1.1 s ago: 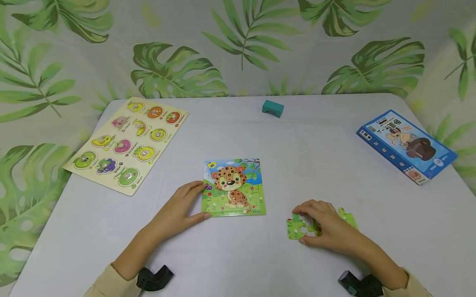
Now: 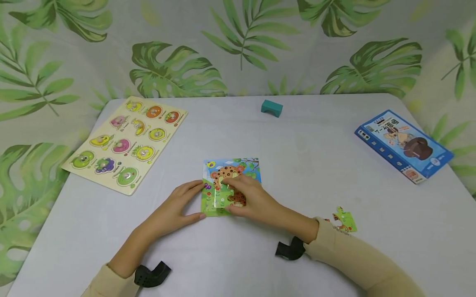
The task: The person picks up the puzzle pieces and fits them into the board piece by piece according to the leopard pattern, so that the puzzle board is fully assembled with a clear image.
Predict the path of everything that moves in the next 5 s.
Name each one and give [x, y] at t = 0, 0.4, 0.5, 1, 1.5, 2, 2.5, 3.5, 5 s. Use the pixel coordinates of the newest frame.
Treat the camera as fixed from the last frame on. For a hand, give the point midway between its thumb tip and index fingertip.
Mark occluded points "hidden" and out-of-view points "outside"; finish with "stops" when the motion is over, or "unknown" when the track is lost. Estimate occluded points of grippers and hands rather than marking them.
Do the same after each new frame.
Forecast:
green puzzle piece with small flowers: [222, 196] [215, 203] stops
puzzle piece with leopard body: [326, 221] [326, 221] [326, 221] [326, 221] [326, 221] [326, 221] [326, 221] [324, 228] [271, 206]
left hand: [209, 198] [211, 201] [212, 203] [213, 208] stops
right hand: [228, 195] [220, 198] [219, 198] [218, 199] [220, 199] [260, 190] [316, 200] [319, 223] [268, 205]

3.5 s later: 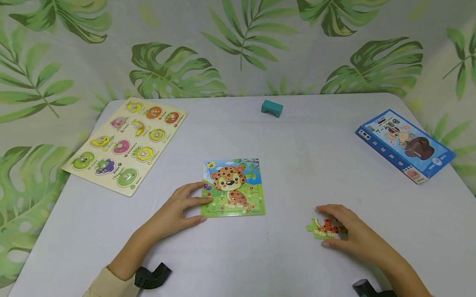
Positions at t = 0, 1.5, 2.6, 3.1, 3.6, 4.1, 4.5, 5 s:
puzzle piece with leopard body: [325, 229] [271, 207] [236, 201] stops
left hand: [212, 209] [213, 209] [221, 213] stops
right hand: [320, 223] [268, 206] [232, 202] [233, 204] [236, 201] [241, 200] [244, 201] [257, 200]

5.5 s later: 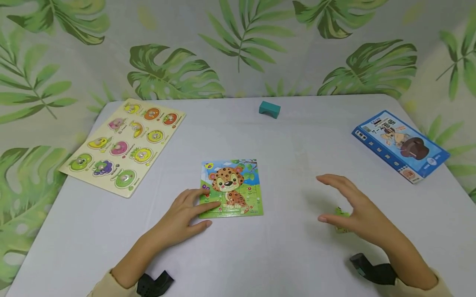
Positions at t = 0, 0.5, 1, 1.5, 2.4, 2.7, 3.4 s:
green puzzle piece with leopard tail: [343, 220] [343, 220] [343, 220] [343, 221] [293, 200] [263, 198] hidden
right hand: [318, 197] [348, 207] [343, 216] [343, 219] [295, 199] [266, 198] unknown

